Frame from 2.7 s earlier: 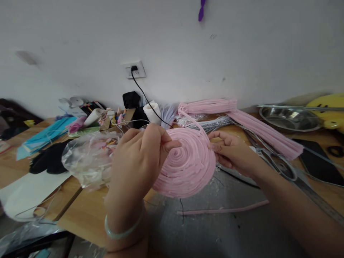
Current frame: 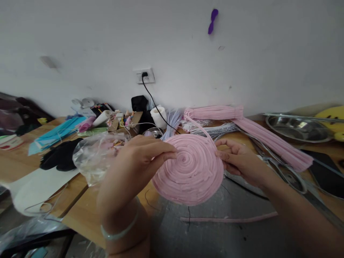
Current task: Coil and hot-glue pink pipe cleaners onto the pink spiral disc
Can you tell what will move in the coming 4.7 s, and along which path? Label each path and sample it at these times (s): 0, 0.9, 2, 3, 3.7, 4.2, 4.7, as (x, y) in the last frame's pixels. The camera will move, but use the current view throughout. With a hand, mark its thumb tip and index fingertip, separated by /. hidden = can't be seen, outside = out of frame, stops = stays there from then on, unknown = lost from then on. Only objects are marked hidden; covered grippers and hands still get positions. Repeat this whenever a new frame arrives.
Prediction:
pink pipe-cleaner spiral disc on wire frame: (188, 169) (187, 169) (188, 169) (187, 169) (192, 161) (193, 160) (183, 168)
left hand: (173, 152)/(174, 157) (152, 138)/(153, 141) (154, 162)/(153, 167) (130, 125)/(124, 102) (202, 184)/(208, 178) (202, 181)/(208, 174) outside/(235, 245)

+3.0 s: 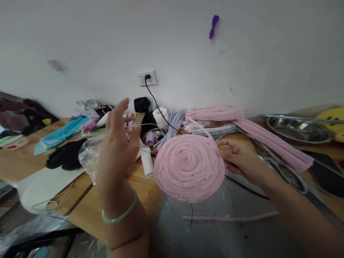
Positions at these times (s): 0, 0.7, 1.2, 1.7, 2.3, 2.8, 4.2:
pink pipe-cleaner spiral disc on wire frame: (189, 167) (194, 159) (195, 159) (185, 166) (190, 170) (185, 128) (216, 119)
left hand: (136, 124)/(131, 103) (204, 181)/(210, 175) (204, 178)/(210, 172) outside/(235, 240) (230, 201)/(235, 191) (234, 179)/(230, 146) (193, 154)/(201, 167)
right hand: (215, 152)/(216, 150) (215, 150)/(215, 149) (214, 150)/(215, 149) (215, 150)/(214, 150) (230, 148)/(225, 152) (220, 113)/(220, 120) (250, 119)/(248, 128)

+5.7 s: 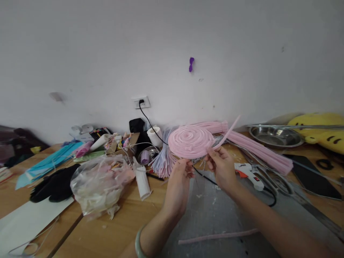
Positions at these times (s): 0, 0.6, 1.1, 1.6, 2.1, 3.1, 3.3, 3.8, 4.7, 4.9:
pink pipe-cleaner spiral disc on wire frame: (191, 141) (190, 144) (189, 144) (189, 144) (187, 146) (185, 149) (185, 149) (187, 147) (188, 142) (188, 142)
right hand: (207, 148)/(210, 153) (206, 151)/(209, 156) (205, 152)/(208, 157) (205, 152)/(208, 158) (203, 154)/(206, 161) (200, 158)/(203, 164) (200, 157)/(204, 164) (202, 155)/(204, 162) (201, 155)/(201, 164) (201, 154)/(204, 168)

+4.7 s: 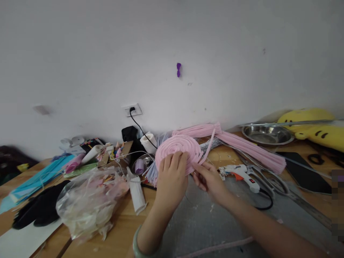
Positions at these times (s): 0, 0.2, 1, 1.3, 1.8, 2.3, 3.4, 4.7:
left hand: (182, 168)/(187, 155) (184, 166)/(188, 154) (182, 166)/(186, 154) (181, 166)/(186, 154) (179, 168)/(186, 155) (183, 169)/(187, 153) (199, 205)/(199, 179) (187, 201)/(181, 203)
right hand: (192, 163)/(194, 172) (192, 162)/(197, 176) (191, 163)/(194, 173) (192, 165)/(195, 175) (192, 164)/(196, 174) (194, 160)/(192, 161) (237, 170)/(238, 172) (244, 178)/(247, 176)

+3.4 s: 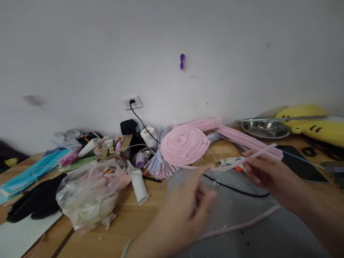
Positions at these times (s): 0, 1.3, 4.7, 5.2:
white and orange hot glue gun: (236, 163) (240, 164) hidden (244, 173)
left hand: (209, 189)/(207, 166) (193, 188)/(187, 190) (187, 193)/(189, 199) (186, 192)/(189, 199)
right hand: (243, 158)/(243, 160) (244, 169)/(247, 167) unknown

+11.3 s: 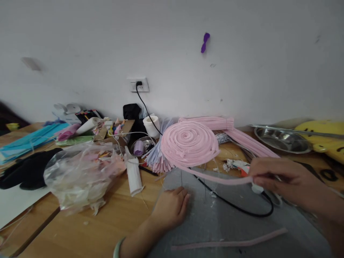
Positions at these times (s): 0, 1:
right hand: (250, 180)/(254, 187) (245, 172)/(244, 176)

